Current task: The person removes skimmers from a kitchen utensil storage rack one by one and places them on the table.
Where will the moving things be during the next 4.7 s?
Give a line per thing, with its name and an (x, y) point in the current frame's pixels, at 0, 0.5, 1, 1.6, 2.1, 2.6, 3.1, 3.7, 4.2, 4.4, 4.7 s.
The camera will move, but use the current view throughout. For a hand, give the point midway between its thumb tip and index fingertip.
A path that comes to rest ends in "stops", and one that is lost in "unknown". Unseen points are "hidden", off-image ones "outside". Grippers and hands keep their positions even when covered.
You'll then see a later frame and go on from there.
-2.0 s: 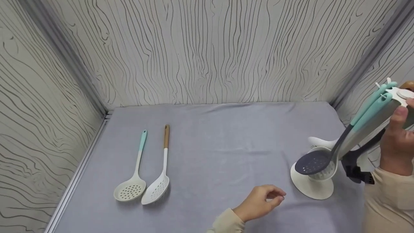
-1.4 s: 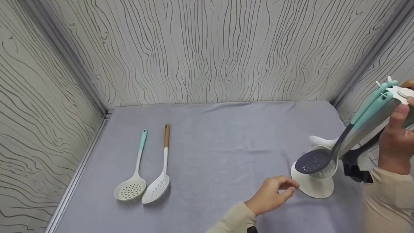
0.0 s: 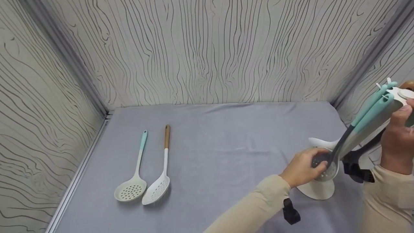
dark gray skimmer with teal handle: (342, 141) (342, 141) (339, 141) (336, 141) (338, 142) (337, 140) (330, 136) (321, 138) (317, 141) (313, 144) (308, 146)
left hand: (332, 162) (340, 155) (339, 156) (337, 156) (338, 159) (338, 155) (333, 150) (325, 152) (320, 156) (318, 159) (313, 160)

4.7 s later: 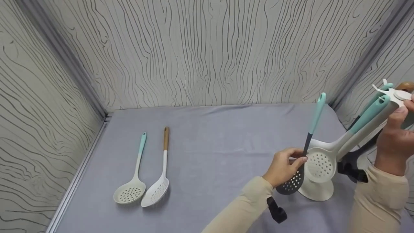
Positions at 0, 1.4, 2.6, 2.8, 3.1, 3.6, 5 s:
dark gray skimmer with teal handle: (306, 147) (282, 158) (246, 159) (241, 158) (237, 158) (225, 158) (200, 159)
left hand: (311, 161) (289, 172) (256, 172) (251, 171) (246, 170) (234, 169) (207, 172)

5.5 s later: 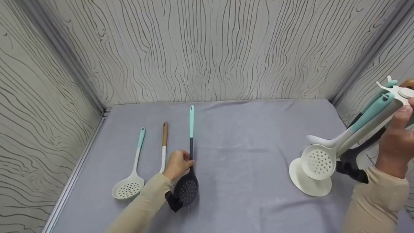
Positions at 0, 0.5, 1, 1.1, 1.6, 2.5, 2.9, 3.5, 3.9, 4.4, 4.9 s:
dark gray skimmer with teal handle: (191, 153) (187, 152) (186, 153) (186, 153) (183, 155) (182, 157) stops
left hand: (198, 167) (193, 165) (192, 166) (192, 167) (187, 166) stops

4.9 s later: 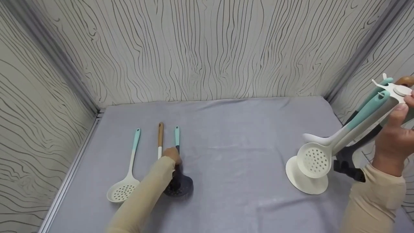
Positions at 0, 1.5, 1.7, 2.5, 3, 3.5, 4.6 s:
left hand: (183, 166) (198, 168) (203, 169) (222, 180) (234, 186) (245, 185) (279, 182)

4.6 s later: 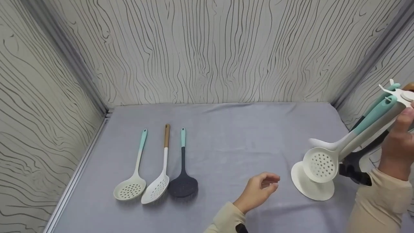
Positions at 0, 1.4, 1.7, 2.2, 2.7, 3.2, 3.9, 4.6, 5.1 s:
left hand: (284, 187) (300, 178) (303, 177) (312, 172) (322, 170) (326, 165) (337, 158) (344, 152) (343, 153)

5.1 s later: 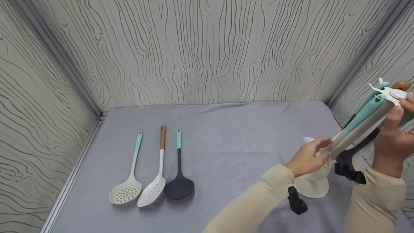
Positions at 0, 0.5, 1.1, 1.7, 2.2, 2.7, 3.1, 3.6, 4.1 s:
white skimmer with teal handle: (339, 138) (339, 137) (336, 140) (333, 142) (335, 143) (335, 143) (331, 143) (322, 145) (313, 150)
left hand: (336, 151) (338, 149) (336, 151) (333, 156) (333, 158) (333, 158) (332, 156) (325, 157) (317, 162)

